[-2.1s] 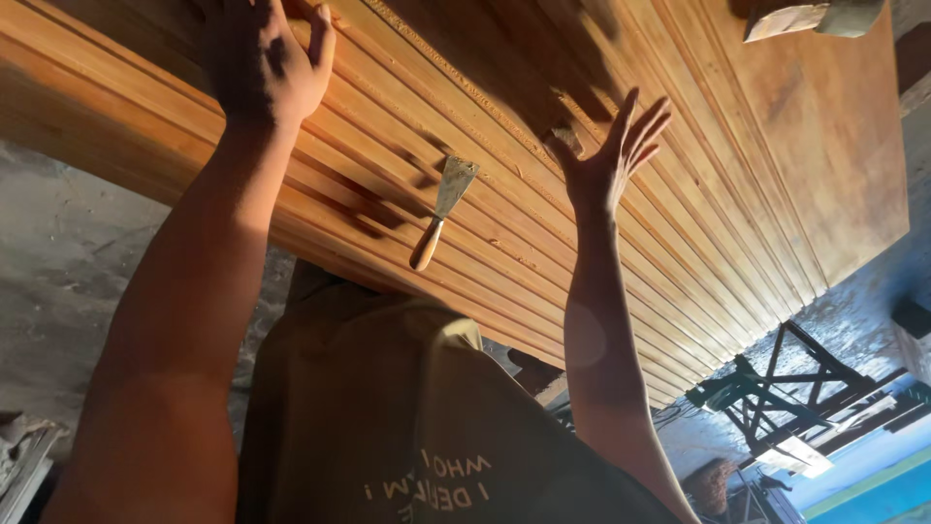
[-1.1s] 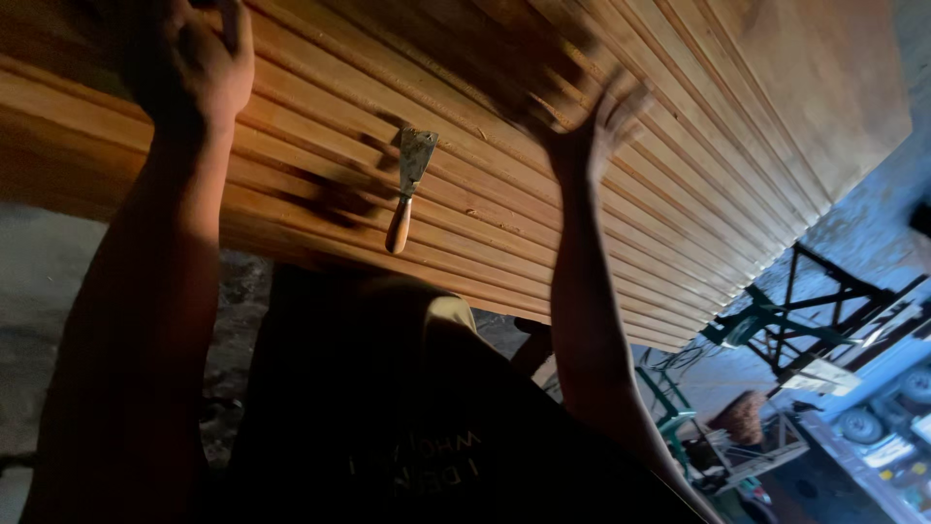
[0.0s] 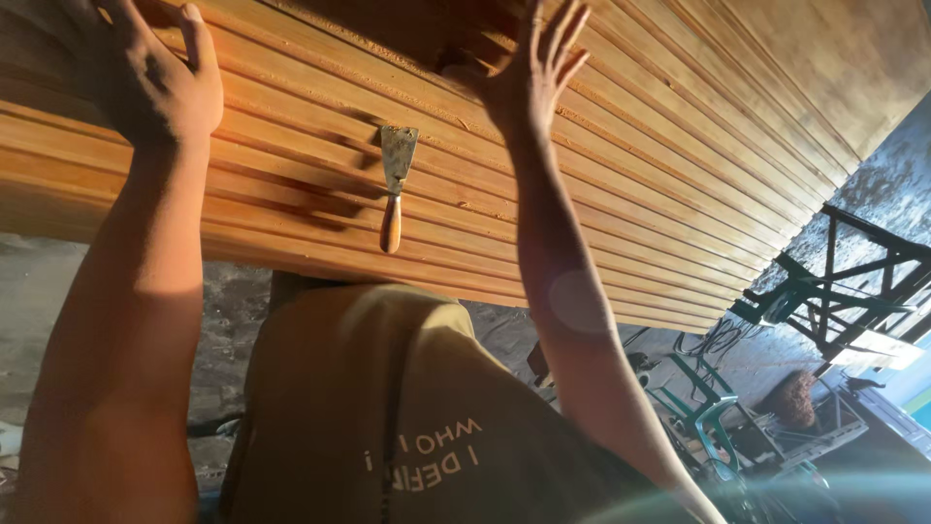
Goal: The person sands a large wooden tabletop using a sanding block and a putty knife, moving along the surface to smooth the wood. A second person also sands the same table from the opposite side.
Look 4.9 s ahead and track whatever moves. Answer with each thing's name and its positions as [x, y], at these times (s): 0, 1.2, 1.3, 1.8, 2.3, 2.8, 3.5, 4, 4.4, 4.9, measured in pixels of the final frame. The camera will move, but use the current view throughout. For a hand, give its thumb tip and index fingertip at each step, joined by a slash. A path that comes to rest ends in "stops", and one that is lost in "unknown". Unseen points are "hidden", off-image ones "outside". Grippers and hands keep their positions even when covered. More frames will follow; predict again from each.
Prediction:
small brown sanding block: [460, 64] outside outside outside outside outside outside outside outside outside
left hand: [179, 38]/outside outside outside outside outside outside outside outside outside outside
right hand: [448, 73]/outside outside outside outside outside outside outside outside outside outside

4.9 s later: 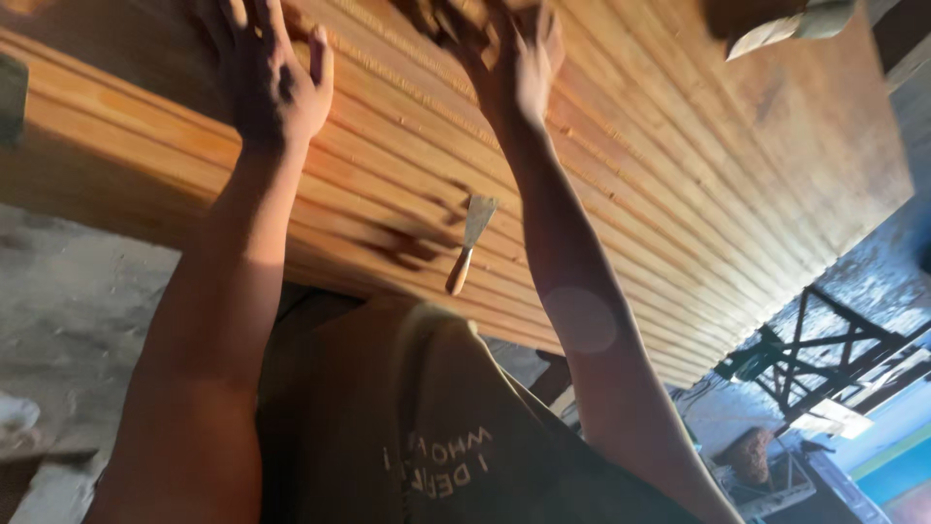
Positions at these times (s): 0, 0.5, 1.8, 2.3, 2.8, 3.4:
small brown sanding block: [458, 35] [507, 68] [468, 49] [501, 75] [415, 43] [406, 44]
right hand: [447, 41]/outside [478, 61]/[509, 29] [462, 57]/[487, 47] [478, 74]/[503, 66] [399, 62]/[454, 40] [410, 162]/[439, 153]

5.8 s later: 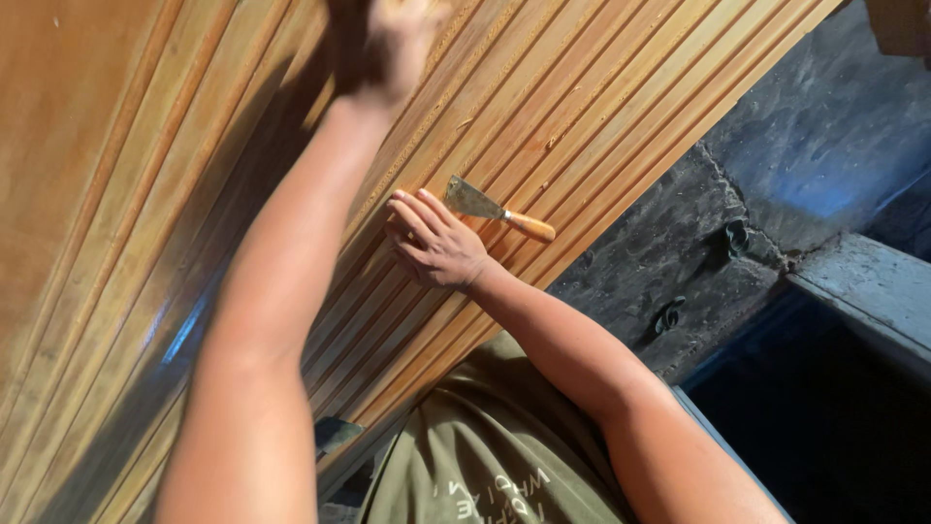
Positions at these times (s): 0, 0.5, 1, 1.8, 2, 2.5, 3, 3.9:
left hand: [442, 10]/[442, 9] [401, 46]/[388, 42] [431, 15]/[422, 10] [318, 200]/[302, 202] [367, 154]/[347, 159] [323, 193]/[295, 195] [327, 212]/[309, 216] [334, 179]/[306, 199]
right hand: [401, 251]/[391, 224] [399, 250]/[392, 226] [404, 259]/[390, 230] [411, 232]/[404, 206] [416, 231]/[408, 205] [413, 225]/[405, 198] stops

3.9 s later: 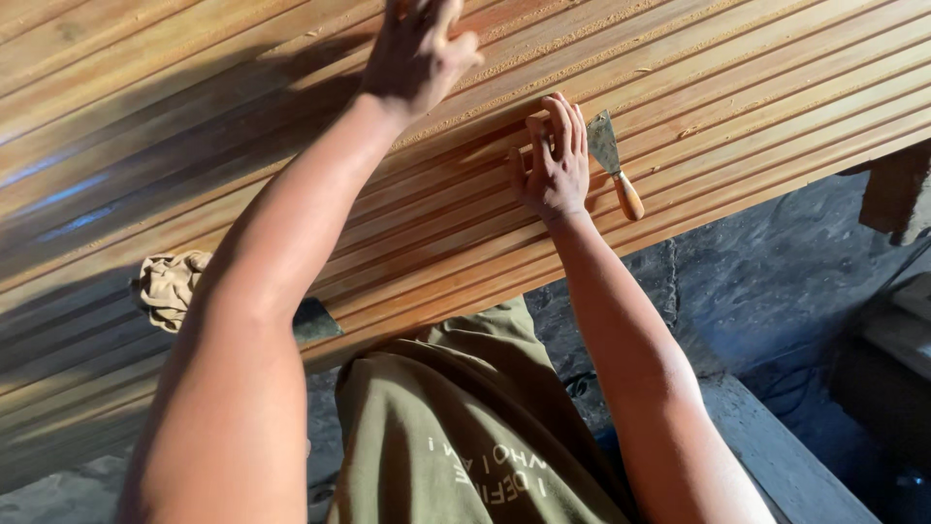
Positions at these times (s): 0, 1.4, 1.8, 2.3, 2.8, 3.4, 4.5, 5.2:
left hand: [470, 64]/[440, 64] [464, 61]/[439, 58] [481, 61]/[464, 57] [461, 70]/[435, 73] [415, 77]/[392, 75] [360, 111]/[332, 110] [437, 64]/[415, 48] [320, 128]/[293, 126]

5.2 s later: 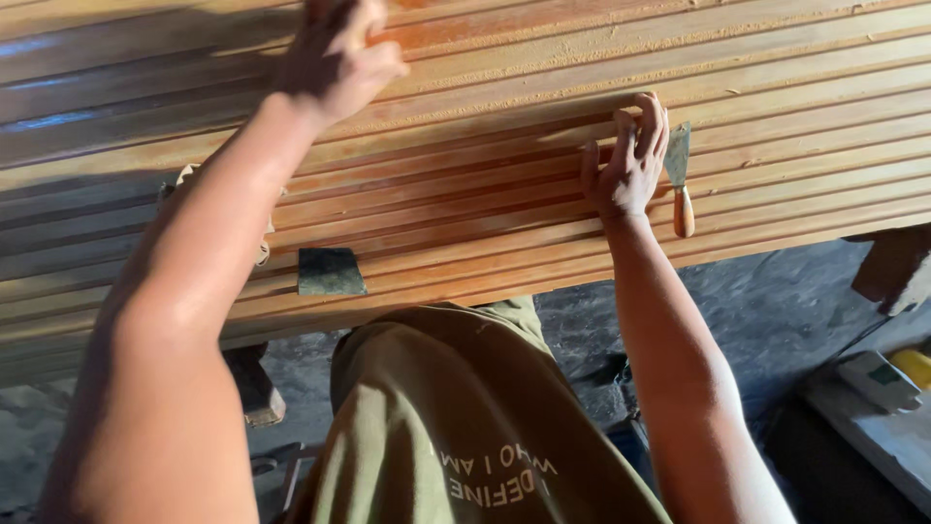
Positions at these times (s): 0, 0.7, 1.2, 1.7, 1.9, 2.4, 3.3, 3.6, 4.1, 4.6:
left hand: [387, 76]/[362, 67] [438, 59]/[414, 47] [314, 91]/[282, 91] [363, 74]/[323, 72] [361, 71]/[334, 65] [343, 90]/[324, 86] [381, 119]/[349, 104] [386, 114]/[364, 103] [423, 119]/[402, 105] [454, 102]/[436, 83]

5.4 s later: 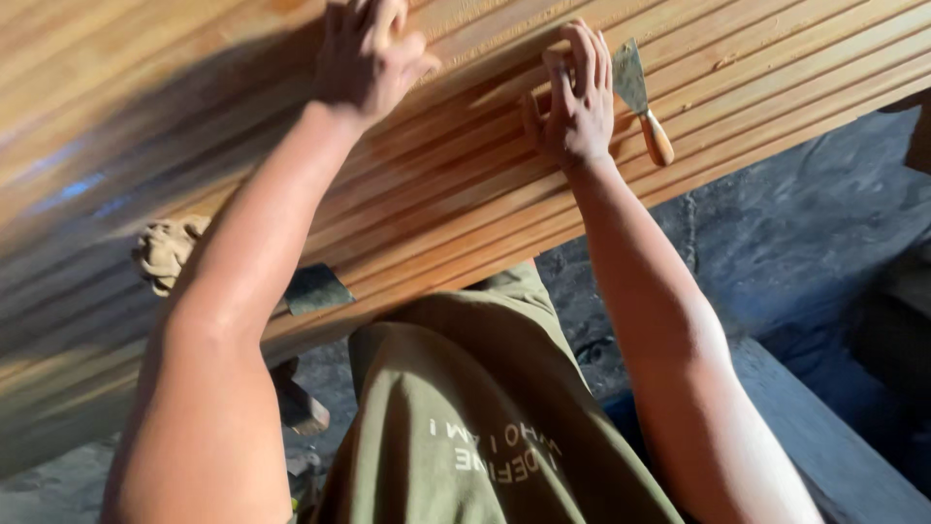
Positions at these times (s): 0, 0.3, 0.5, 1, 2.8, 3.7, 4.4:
putty knife with wooden handle: [642, 108] [642, 108] [642, 108] [642, 108] [652, 135] [731, 114] [435, 103]
crumpled beige rag: [170, 252] [170, 252] [170, 252] [170, 252] outside [708, 75] [566, 126]
left hand: [419, 75]/[394, 65] [388, 89]/[355, 81] [494, 42]/[463, 31] unknown
right hand: [522, 88]/[548, 51] [522, 89]/[547, 48] [523, 89]/[545, 49] [531, 86]/[547, 43] [643, 165]/[650, 147] [697, 129]/[720, 102] [456, 152]/[450, 89]

